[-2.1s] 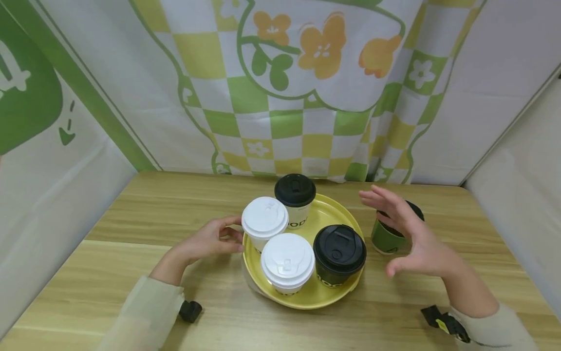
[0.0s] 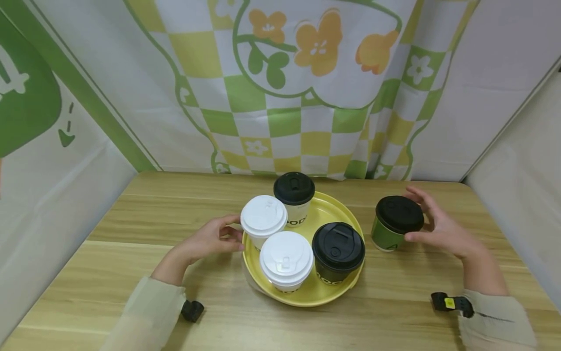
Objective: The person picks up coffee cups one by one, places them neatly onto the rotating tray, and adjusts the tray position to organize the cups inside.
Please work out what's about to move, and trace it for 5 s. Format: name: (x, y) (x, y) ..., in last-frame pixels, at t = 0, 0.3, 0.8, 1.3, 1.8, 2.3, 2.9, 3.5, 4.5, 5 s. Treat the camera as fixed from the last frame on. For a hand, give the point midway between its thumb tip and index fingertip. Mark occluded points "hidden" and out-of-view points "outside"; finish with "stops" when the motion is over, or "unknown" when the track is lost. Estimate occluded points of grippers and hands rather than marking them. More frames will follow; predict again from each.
green coffee cup with black lid: (395, 222) (395, 222) (396, 222) (397, 221) (405, 218) (413, 217) stops
left hand: (242, 232) (242, 232) (242, 232) (243, 231) (243, 231) (242, 228) (244, 224) (246, 219) (235, 241) (239, 246)
right hand: (395, 209) (392, 211) (388, 213) (388, 212) (397, 209) (404, 208) stops

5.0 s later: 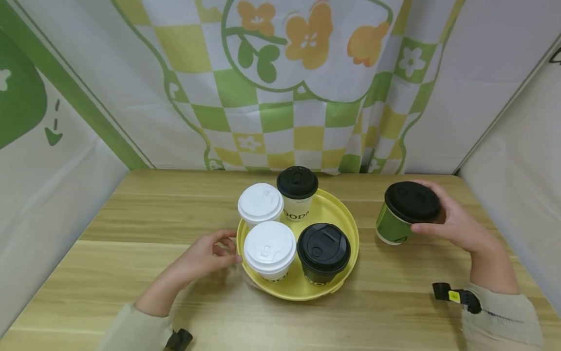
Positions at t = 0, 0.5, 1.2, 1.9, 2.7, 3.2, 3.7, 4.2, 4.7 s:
left hand: (234, 243) (234, 241) (232, 234) (233, 226) (230, 261) (236, 262) (235, 259) (233, 251) (234, 244)

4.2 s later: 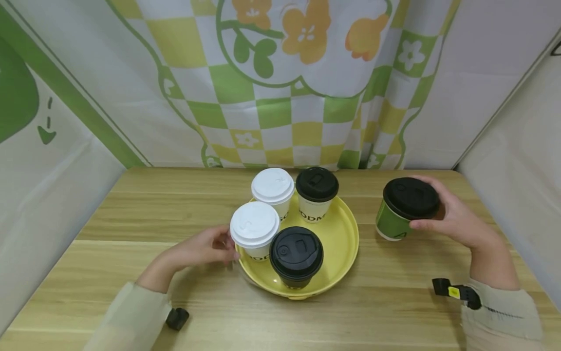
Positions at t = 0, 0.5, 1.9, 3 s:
green coffee cup with black lid: (406, 208) (405, 207) (364, 221) (333, 247)
left hand: (232, 250) (232, 243) (230, 228) (231, 226)
right hand: (397, 200) (397, 199) (358, 215) (326, 240)

